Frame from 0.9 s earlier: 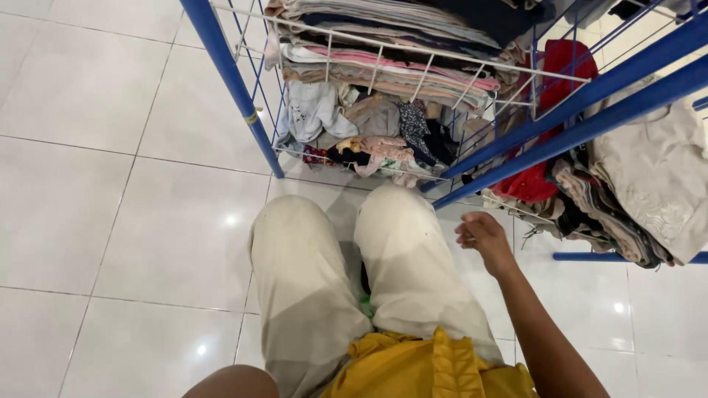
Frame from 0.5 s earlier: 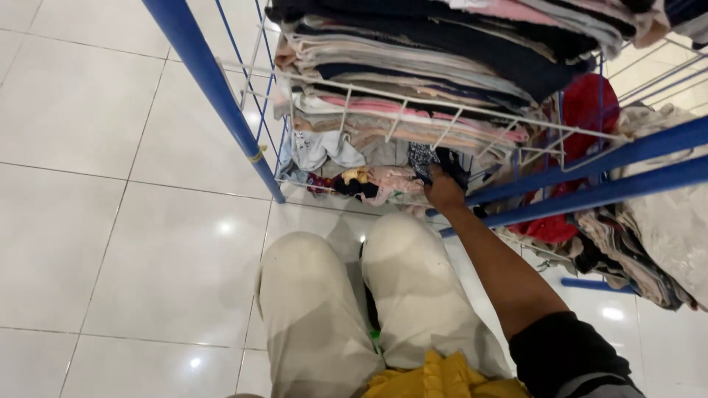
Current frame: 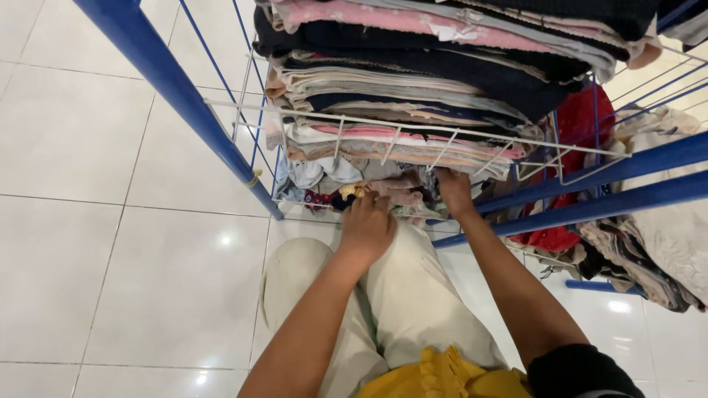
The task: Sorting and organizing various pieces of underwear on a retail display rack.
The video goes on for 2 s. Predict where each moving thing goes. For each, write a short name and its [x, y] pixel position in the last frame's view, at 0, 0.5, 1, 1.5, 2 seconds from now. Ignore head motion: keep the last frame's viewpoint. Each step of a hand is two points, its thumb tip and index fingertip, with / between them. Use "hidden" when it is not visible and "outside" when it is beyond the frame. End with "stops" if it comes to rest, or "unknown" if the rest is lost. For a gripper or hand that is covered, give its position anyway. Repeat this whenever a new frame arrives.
navy and white floral underwear: [430, 181] [439, 232] [474, 372] outside outside
left hand: [390, 218]/[385, 197] [428, 211]/[409, 165] [364, 241]/[362, 203] [332, 310]/[330, 294] [323, 332]/[333, 321]
right hand: [438, 172]/[437, 171] [439, 188]/[435, 182] [502, 235]/[505, 226] [530, 271]/[534, 259] outside

